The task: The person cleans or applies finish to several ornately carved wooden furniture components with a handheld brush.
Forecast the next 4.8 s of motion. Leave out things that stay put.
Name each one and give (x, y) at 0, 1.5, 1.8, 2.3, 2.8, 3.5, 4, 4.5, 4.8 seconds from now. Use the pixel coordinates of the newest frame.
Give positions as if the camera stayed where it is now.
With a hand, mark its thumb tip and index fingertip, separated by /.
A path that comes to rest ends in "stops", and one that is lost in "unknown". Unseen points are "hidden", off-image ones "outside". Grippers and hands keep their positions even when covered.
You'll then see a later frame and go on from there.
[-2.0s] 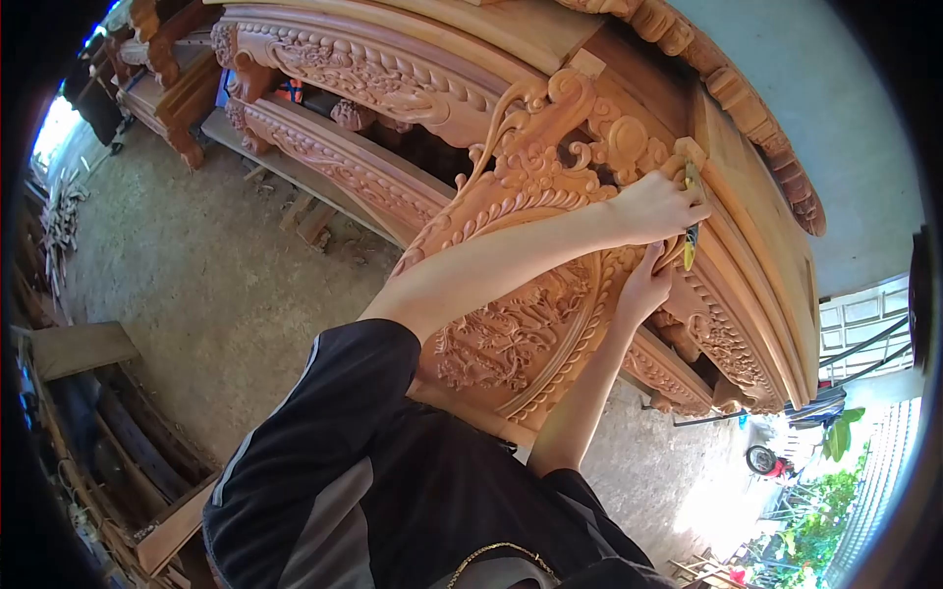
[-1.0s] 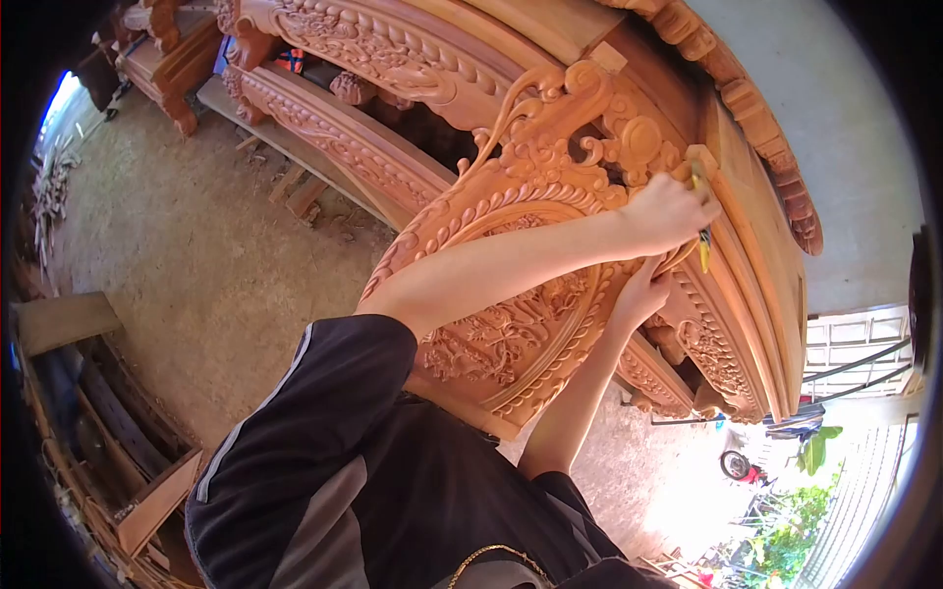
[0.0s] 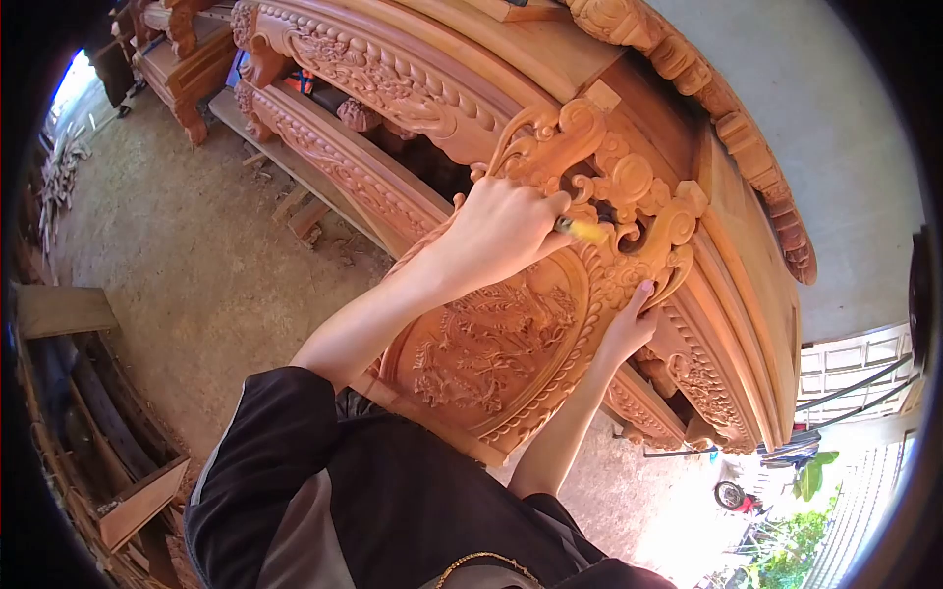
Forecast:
yellow-handled paintbrush: (561, 225) (619, 289) (653, 326) (658, 327) (661, 329) (649, 334) (646, 334) (651, 333) (675, 334)
left hand: (556, 225)/(549, 214) (561, 274)/(569, 242) (512, 211)/(496, 152) (510, 216)/(480, 162) (503, 213)/(483, 158) (503, 212)/(462, 206) stops
right hand: (648, 281)/(644, 287) (640, 294)/(637, 282) (675, 323)/(675, 328) (674, 339)/(679, 337) (670, 342)/(674, 332) (673, 337)/(674, 324) (676, 336)/(678, 324) (669, 322)/(671, 313) (693, 337)/(690, 332)

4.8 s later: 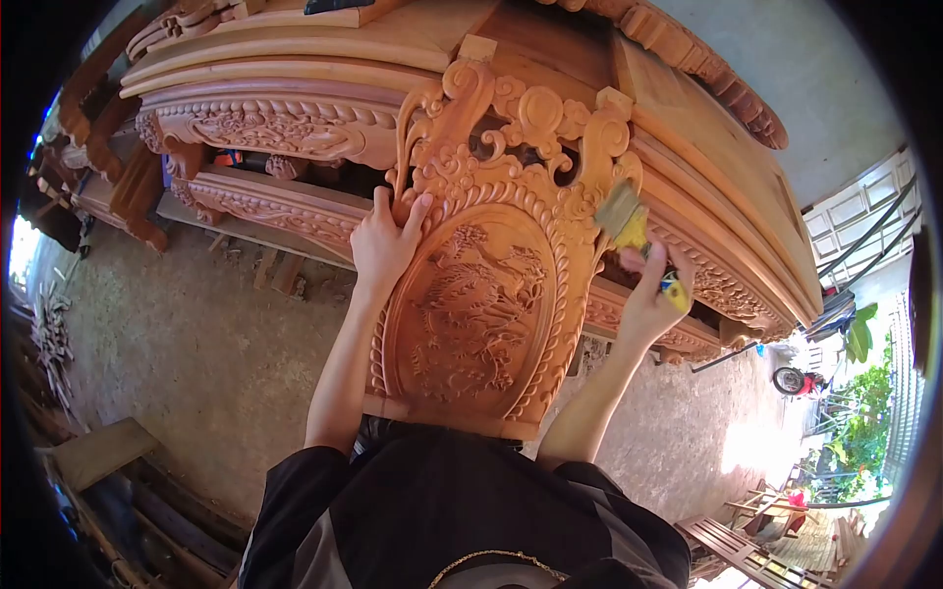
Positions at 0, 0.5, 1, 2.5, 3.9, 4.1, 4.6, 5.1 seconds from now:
yellow-handled paintbrush: (642, 247) (652, 269) (653, 251) (664, 170) (640, 127) (654, 130) (639, 122) (619, 131)
right hand: (663, 244)/(659, 240) (667, 267)/(660, 263) (674, 236)/(665, 239) (671, 147)/(675, 173) (663, 101)/(653, 124) (684, 111)/(669, 129) (663, 103)/(651, 120) (629, 102)/(625, 129)

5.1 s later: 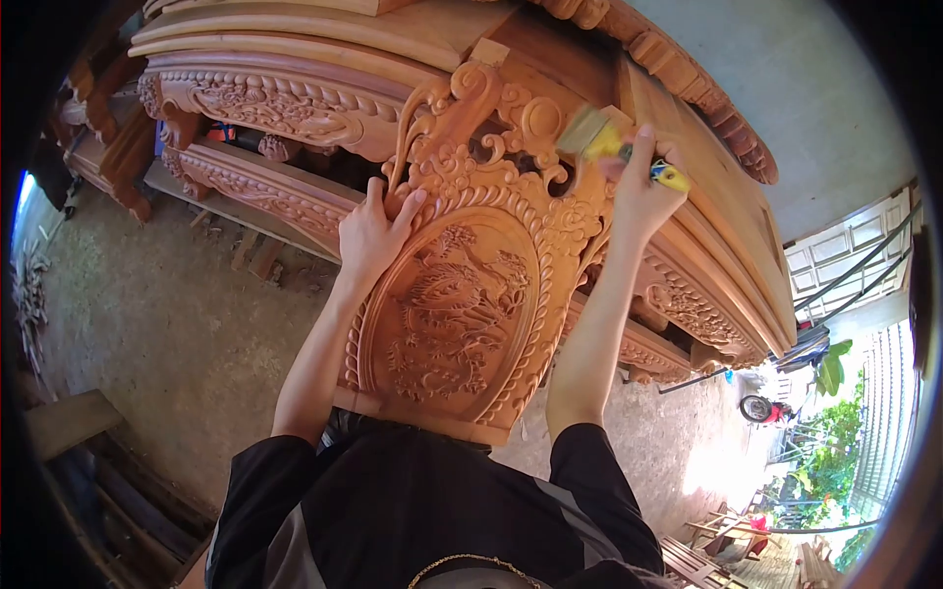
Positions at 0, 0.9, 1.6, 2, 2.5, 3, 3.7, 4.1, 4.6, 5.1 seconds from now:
yellow-handled paintbrush: (620, 150) (611, 181) (582, 135) (581, 106) (565, 99) (546, 89) (501, 63) (477, 47) (499, 46) (486, 115)
left hand: (420, 195)/(384, 205) (423, 195)/(384, 203) (422, 195)/(384, 203) (423, 194)/(383, 203) (422, 193)/(384, 203) (421, 196)/(385, 201) (319, 298)/(338, 312) (315, 335)/(342, 348) (310, 335)/(348, 343) (312, 335)/(351, 337)
right hand: (633, 124)/(625, 149) (621, 140)/(617, 162) (601, 111)/(594, 136) (593, 84)/(592, 111) (577, 70)/(578, 103) (555, 57)/(557, 88) (470, 50)/(498, 51) (463, 45)/(472, 41) (478, 18)/(494, 39) (494, 66)/(493, 99)

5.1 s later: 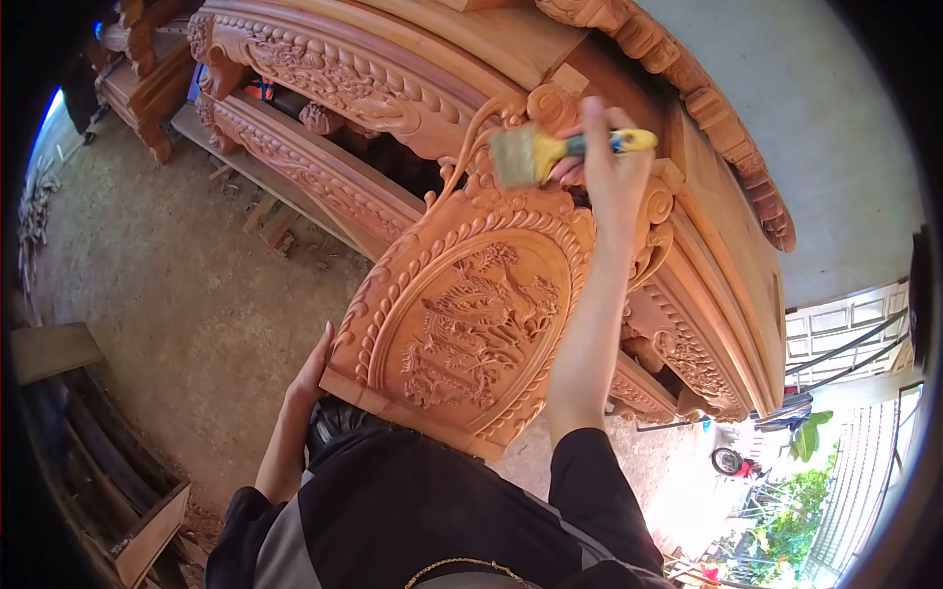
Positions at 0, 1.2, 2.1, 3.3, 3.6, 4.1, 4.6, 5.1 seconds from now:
yellow-handled paintbrush: (569, 149) (533, 120) (540, 131) (536, 138) (514, 147) (487, 164) (458, 294) (512, 256)
carved wooden chair back panel with oval relief: (497, 280) (511, 288) (506, 296) (484, 301) (494, 290) (501, 278) (503, 275) (495, 285)
left hand: (328, 321)/(365, 329) (338, 324)/(356, 332) (349, 306)/(356, 321) (356, 308)/(349, 319) (358, 304)/(355, 314) (347, 295)/(353, 319) (334, 298)/(338, 301) (338, 339)/(348, 345)
right hand: (590, 104)/(577, 134) (529, 115)/(529, 128) (544, 109)/(547, 125) (530, 117)/(531, 125) (507, 128)/(509, 142) (460, 152)/(477, 163) (434, 300)/(446, 299) (500, 252)/(505, 261)

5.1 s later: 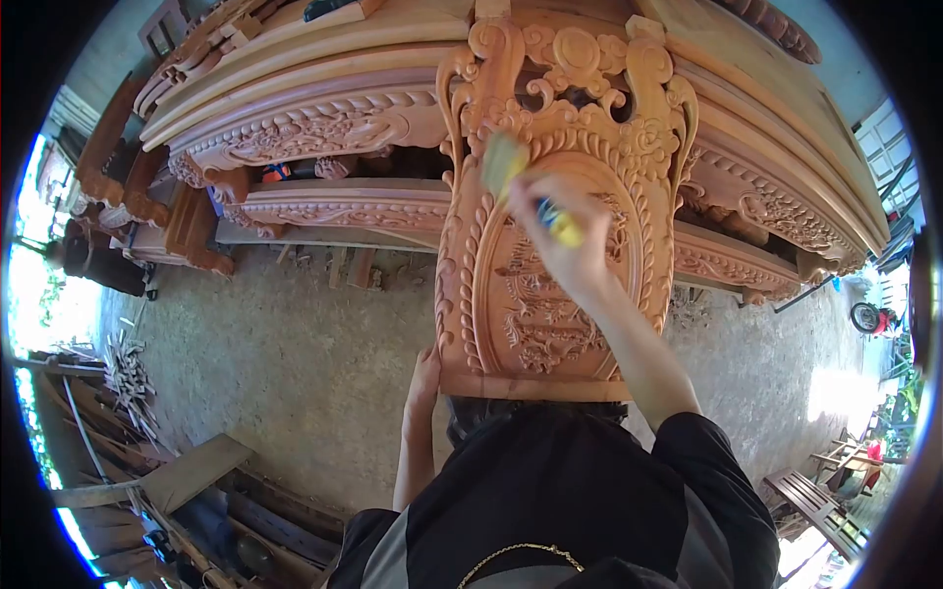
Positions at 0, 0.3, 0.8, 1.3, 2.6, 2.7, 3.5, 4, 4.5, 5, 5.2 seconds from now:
yellow-handled paintbrush: (529, 191) (476, 362) (470, 376) (450, 375) (622, 282) (594, 289) (632, 308) (527, 311) (530, 316) (542, 294) (539, 304)
carved wooden chair back panel with oval relief: (563, 224) (560, 216) (553, 239) (559, 236) (553, 236) (550, 235) (545, 237) (547, 237) (533, 244) stops
left hand: (440, 341)/(453, 342) (430, 349)/(450, 352) (436, 370)/(436, 374) (420, 373)/(438, 377) (414, 358)/(431, 364) (415, 354)/(430, 358) (425, 348)/(433, 354) (415, 361)/(426, 363) (423, 354)/(437, 352) (419, 353)/(426, 350) (419, 356)/(424, 352)
right hand: (515, 194)/(525, 199) (464, 367)/(470, 359) (468, 398)/(474, 388) (442, 391)/(451, 384) (613, 291)/(628, 284) (586, 299)/(599, 292) (609, 365)/(617, 325) (469, 359)/(503, 321) (499, 341)/(531, 311) (512, 319)/(538, 298) (512, 341)/(525, 303)

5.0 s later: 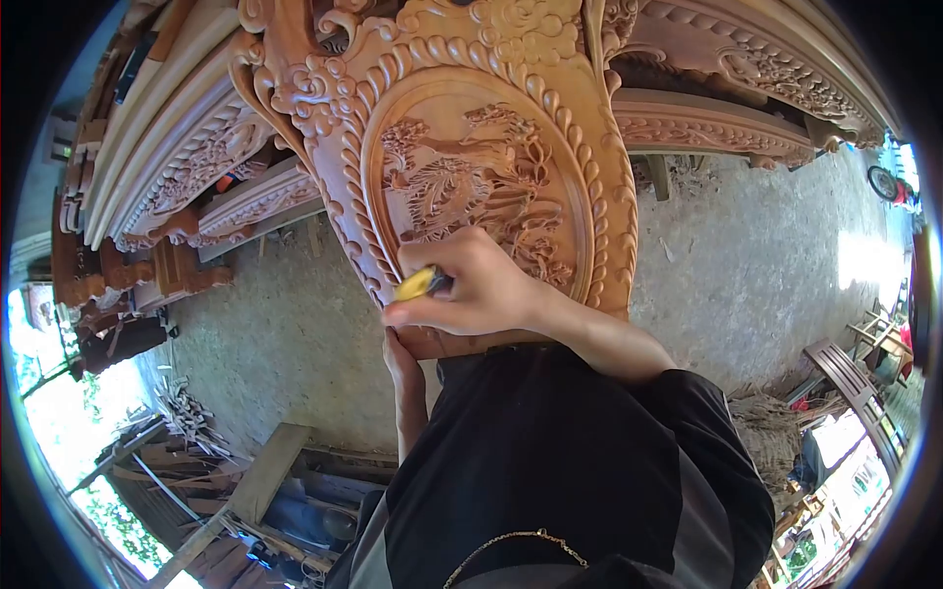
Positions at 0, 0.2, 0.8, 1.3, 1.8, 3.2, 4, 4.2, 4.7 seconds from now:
yellow-handled paintbrush: (427, 280) (427, 292) (469, 284) (522, 277) (491, 284) (455, 293) (535, 292) (524, 303) (562, 305)
carved wooden chair back panel with oval relief: (464, 162) (464, 162) (462, 159) (458, 161) (468, 157) (479, 161) (487, 163) (485, 163) (493, 176)
left hand: (384, 321)/(396, 310) (383, 325)/(394, 313) (386, 323)/(396, 310) (382, 322)/(397, 313) (370, 307)/(395, 299) stops
right hand: (392, 329)/(427, 284) (401, 351)/(410, 297) (411, 346)/(420, 301) (472, 337)/(504, 298) (449, 355)/(471, 310) (422, 375)/(452, 316) (472, 327)/(520, 310) (493, 339)/(529, 318) (512, 337)/(560, 317)

